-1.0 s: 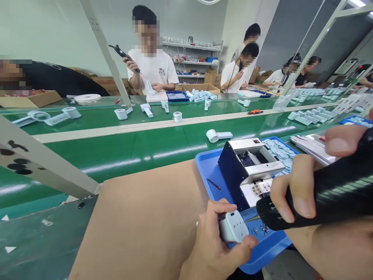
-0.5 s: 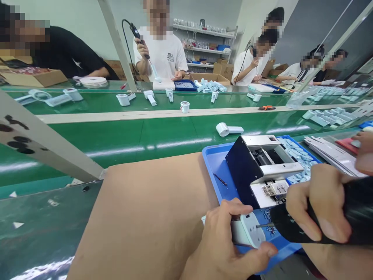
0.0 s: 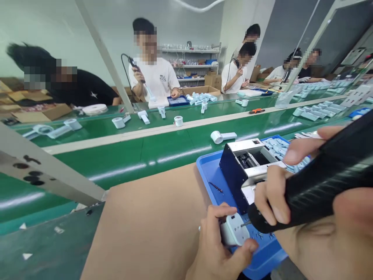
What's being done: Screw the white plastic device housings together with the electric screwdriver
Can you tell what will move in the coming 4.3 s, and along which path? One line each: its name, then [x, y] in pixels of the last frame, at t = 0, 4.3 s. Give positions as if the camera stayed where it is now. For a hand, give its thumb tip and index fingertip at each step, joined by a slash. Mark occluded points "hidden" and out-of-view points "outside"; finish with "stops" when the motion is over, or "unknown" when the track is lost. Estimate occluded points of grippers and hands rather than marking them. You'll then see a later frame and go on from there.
white plastic device housing: [230, 230] [177, 151]
left hand: [252, 246]/[229, 214] [129, 223]/[140, 222]

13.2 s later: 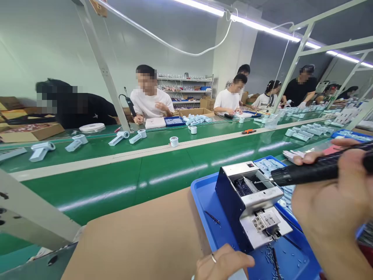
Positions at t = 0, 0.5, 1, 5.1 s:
black electric screwdriver: hidden [341, 182] [343, 197] hidden

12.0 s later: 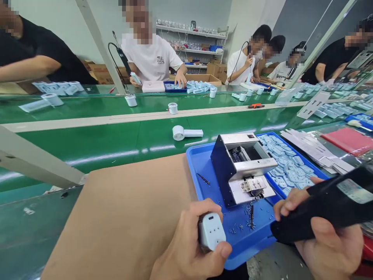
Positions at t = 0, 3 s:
black electric screwdriver: [326, 206] [316, 194]
small pale blue end cap: [214, 230] [223, 228]
left hand: [231, 246]/[220, 214] [240, 252]/[224, 211]

